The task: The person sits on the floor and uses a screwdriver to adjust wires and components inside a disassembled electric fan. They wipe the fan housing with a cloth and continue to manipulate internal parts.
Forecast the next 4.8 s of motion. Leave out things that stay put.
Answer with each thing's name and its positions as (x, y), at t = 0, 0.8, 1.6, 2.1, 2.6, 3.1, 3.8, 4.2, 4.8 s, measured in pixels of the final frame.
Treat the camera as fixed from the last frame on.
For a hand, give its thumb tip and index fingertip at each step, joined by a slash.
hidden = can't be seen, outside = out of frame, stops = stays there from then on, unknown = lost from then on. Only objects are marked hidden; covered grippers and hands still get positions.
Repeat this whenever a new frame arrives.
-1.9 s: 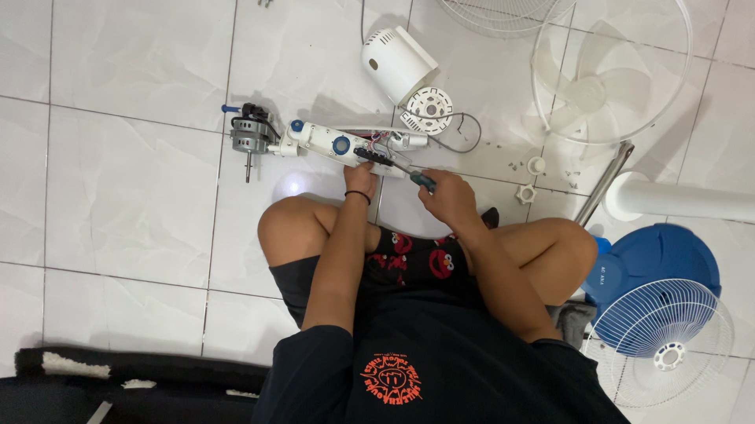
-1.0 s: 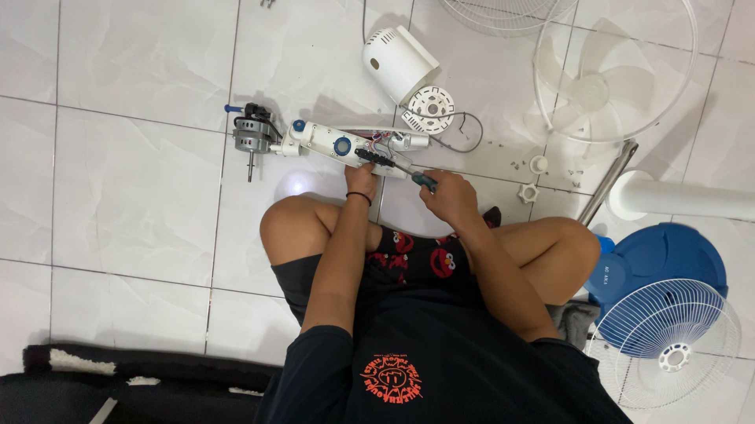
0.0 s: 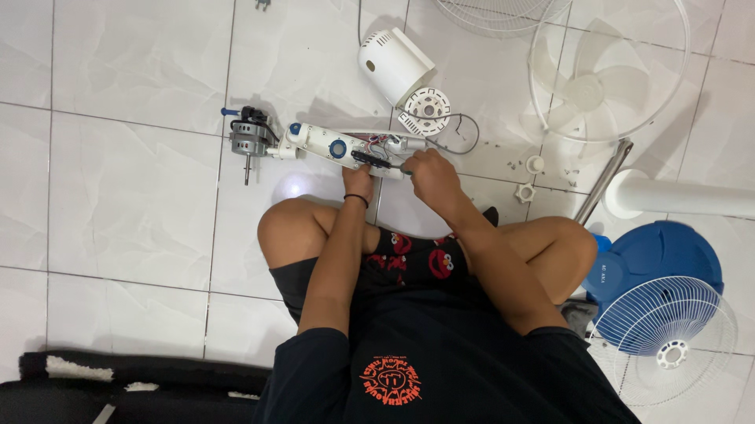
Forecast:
green-handled screwdriver: (405, 168) (406, 168) (407, 167) (408, 166) (408, 170) (408, 167) (414, 165) (414, 164) (426, 161)
right hand: (415, 176)/(406, 170) (403, 174)/(409, 161) (401, 166)/(424, 162) (400, 171)/(422, 147) (412, 181)/(408, 168) (426, 175)/(413, 163) (419, 172)/(418, 160) (417, 162)/(428, 149) (437, 164)/(443, 157)

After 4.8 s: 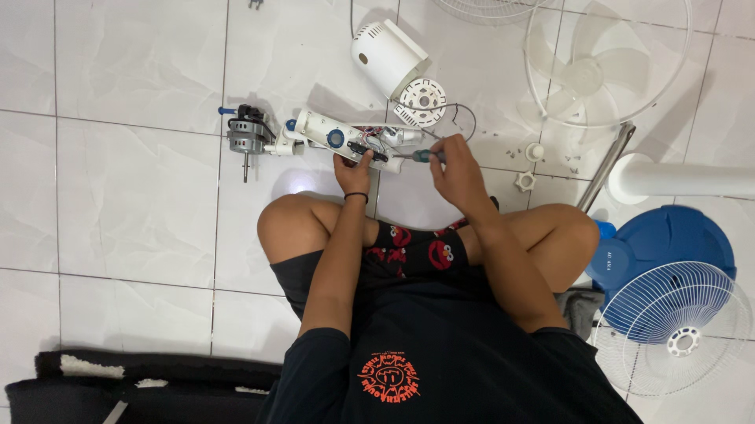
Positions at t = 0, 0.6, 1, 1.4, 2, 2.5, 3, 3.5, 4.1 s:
green-handled screwdriver: (420, 155) (482, 159) (467, 166) (467, 166) (454, 175) (441, 176) (437, 178) (446, 179) (446, 179)
white and blue control panel cover: (343, 141) (350, 149) (350, 149) (350, 149) (350, 149) (350, 149) (341, 149) (333, 149) (328, 153)
left hand: (371, 150)/(351, 144) (367, 160)/(325, 164) (422, 167)/(421, 152) (411, 160)/(414, 154) (346, 106)/(350, 110) (349, 100)/(344, 92) (358, 159)/(336, 159) (362, 159)/(350, 157) (352, 162)/(337, 158)
right hand: (432, 158)/(437, 151) (510, 158)/(511, 157) (498, 163)/(496, 164) (499, 163)/(497, 164) (477, 170)/(478, 170) (462, 167)/(464, 168) (447, 161)/(457, 154) (368, 167)/(366, 152) (377, 158)/(378, 145)

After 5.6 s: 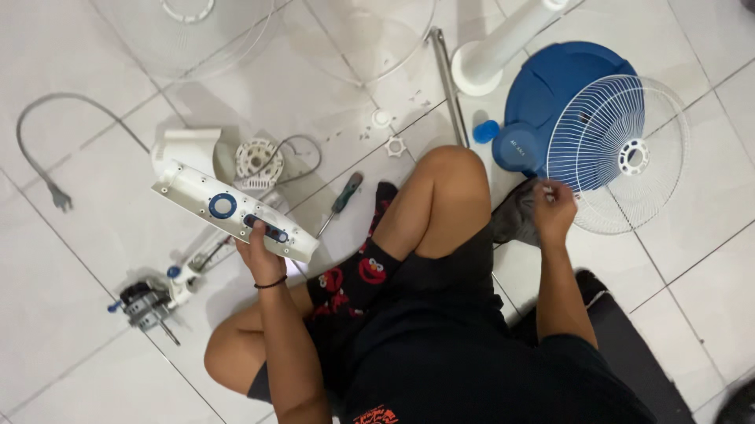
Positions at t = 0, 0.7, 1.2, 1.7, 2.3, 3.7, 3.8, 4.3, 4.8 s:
white and blue control panel cover: (234, 212) (265, 218) (249, 246) (252, 243) (217, 246) (182, 260) (183, 251) (175, 289) (134, 311)
yellow and grey cloth: (517, 216) (513, 199) (232, 195) (238, 189) (337, 163) (275, 254) (271, 249) (252, 248) (266, 262)
left hand: (259, 221)/(253, 211) (236, 230)/(285, 204) (248, 252)/(225, 219) (252, 247)/(231, 215) (192, 268)/(221, 221) (202, 295)/(188, 242) (206, 290)/(182, 243) (190, 273)/(201, 259) (130, 306)/(137, 283)
right hand: (538, 183)/(545, 180) (539, 202)/(539, 205) (262, 243)/(222, 216) (251, 239)/(220, 218) (325, 190)/(310, 176) (256, 252)/(244, 251) (252, 252)/(244, 247) (254, 263)/(248, 257) (280, 272)/(261, 269)

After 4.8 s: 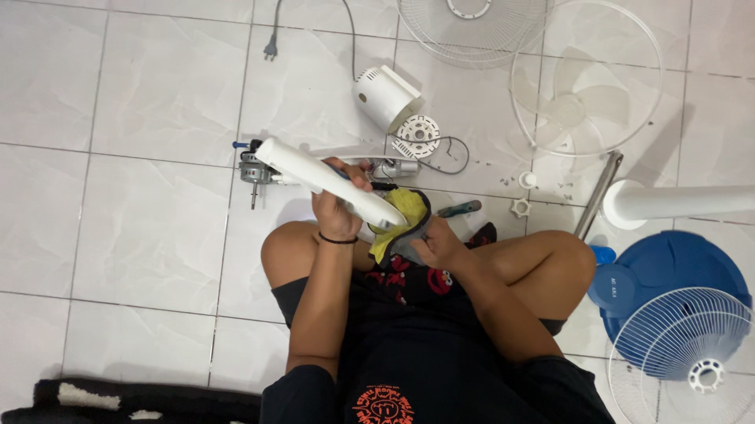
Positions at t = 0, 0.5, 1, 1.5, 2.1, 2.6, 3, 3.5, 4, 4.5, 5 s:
white and blue control panel cover: (330, 184) (341, 194) (391, 235) (363, 175) (383, 195) (364, 175) (350, 166) (352, 168) (351, 196) (348, 182) (360, 202)
yellow and grey cloth: (401, 224) (413, 216) (378, 189) (385, 230) (411, 179) (394, 215) (387, 215) (381, 220) (469, 233) (379, 238) (436, 218)
left hand: (330, 178)/(342, 166) (304, 206)/(341, 156) (374, 195)/(385, 179) (341, 185)/(376, 177) (384, 187)/(388, 195) (364, 184)/(354, 170) (381, 192)/(342, 158) (351, 186)/(354, 155) (305, 187)/(344, 161) (332, 191)/(357, 191) (323, 190)/(352, 178)
right hand: (412, 238)/(402, 225) (418, 228)/(409, 209) (383, 186)/(364, 146) (371, 242)/(375, 208) (403, 156)/(397, 147) (380, 241)/(388, 205) (398, 234)/(391, 212) (381, 237)/(389, 221) (437, 231)/(442, 209) (377, 247)/(375, 223) (412, 218)/(411, 204)

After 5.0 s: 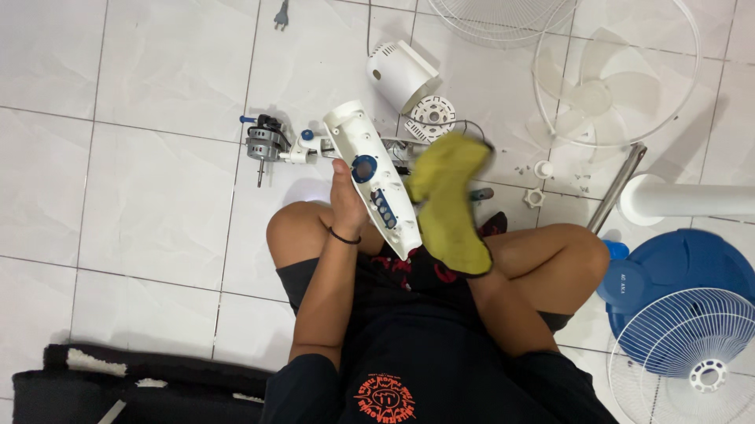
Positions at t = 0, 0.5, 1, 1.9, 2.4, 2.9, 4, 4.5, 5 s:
white and blue control panel cover: (373, 180) (375, 167) (387, 176) (375, 164) (427, 168) (457, 190) (210, 185) (305, 181) (298, 182)
yellow and grey cloth: (451, 203) (409, 220) (422, 234) (451, 206) (420, 178) (469, 196) (436, 208) (441, 210) (431, 215)
left hand: (336, 165)/(365, 155) (347, 165)/(376, 158) (354, 167)/(387, 157) (377, 155)/(385, 148) (412, 205)/(406, 187) (437, 218)/(439, 204) (258, 197)/(214, 192) (312, 186)/(304, 181) (309, 188)/(272, 176)
right hand: (426, 201)/(425, 186) (406, 222)/(397, 219) (416, 219)/(409, 209) (457, 209)/(448, 201) (423, 182)/(431, 163) (457, 199)/(467, 185) (440, 215)/(438, 205) (445, 199)/(446, 193) (405, 153)/(405, 125)

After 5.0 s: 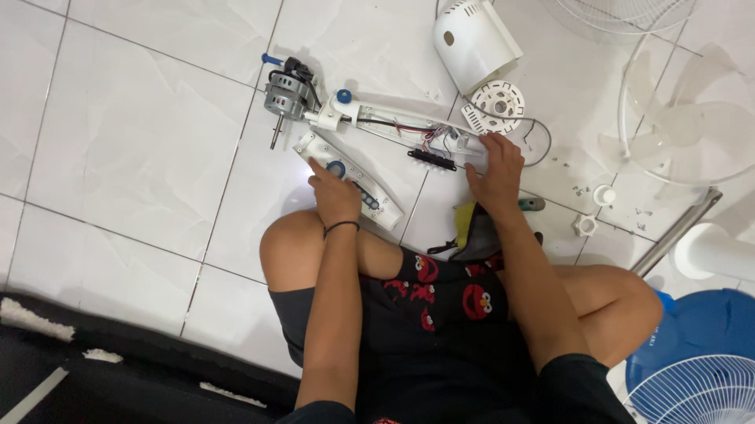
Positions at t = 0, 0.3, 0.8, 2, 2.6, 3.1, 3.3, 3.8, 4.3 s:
white and blue control panel cover: (352, 183) (352, 192) (337, 203) stops
fan motor with wired neck housing: (340, 111) (335, 113) (336, 107) (339, 116) (341, 113) (344, 125) (360, 129) (370, 125) (370, 127)
left hand: (349, 182)/(307, 160) (355, 164)/(342, 146) (314, 121)/(291, 128) (308, 112)/(312, 122) (299, 100)/(320, 113) (314, 102)/(328, 106) (325, 105)/(337, 109) (317, 102)/(348, 109) (322, 102)/(352, 109)
right hand: (470, 167)/(483, 137) (474, 167)/(485, 146) (446, 168)/(460, 127) (449, 181)/(448, 143) (457, 199)/(458, 156) (450, 209)/(443, 164) (403, 135)/(391, 112) (344, 114)/(356, 116) (356, 116)/(367, 120)

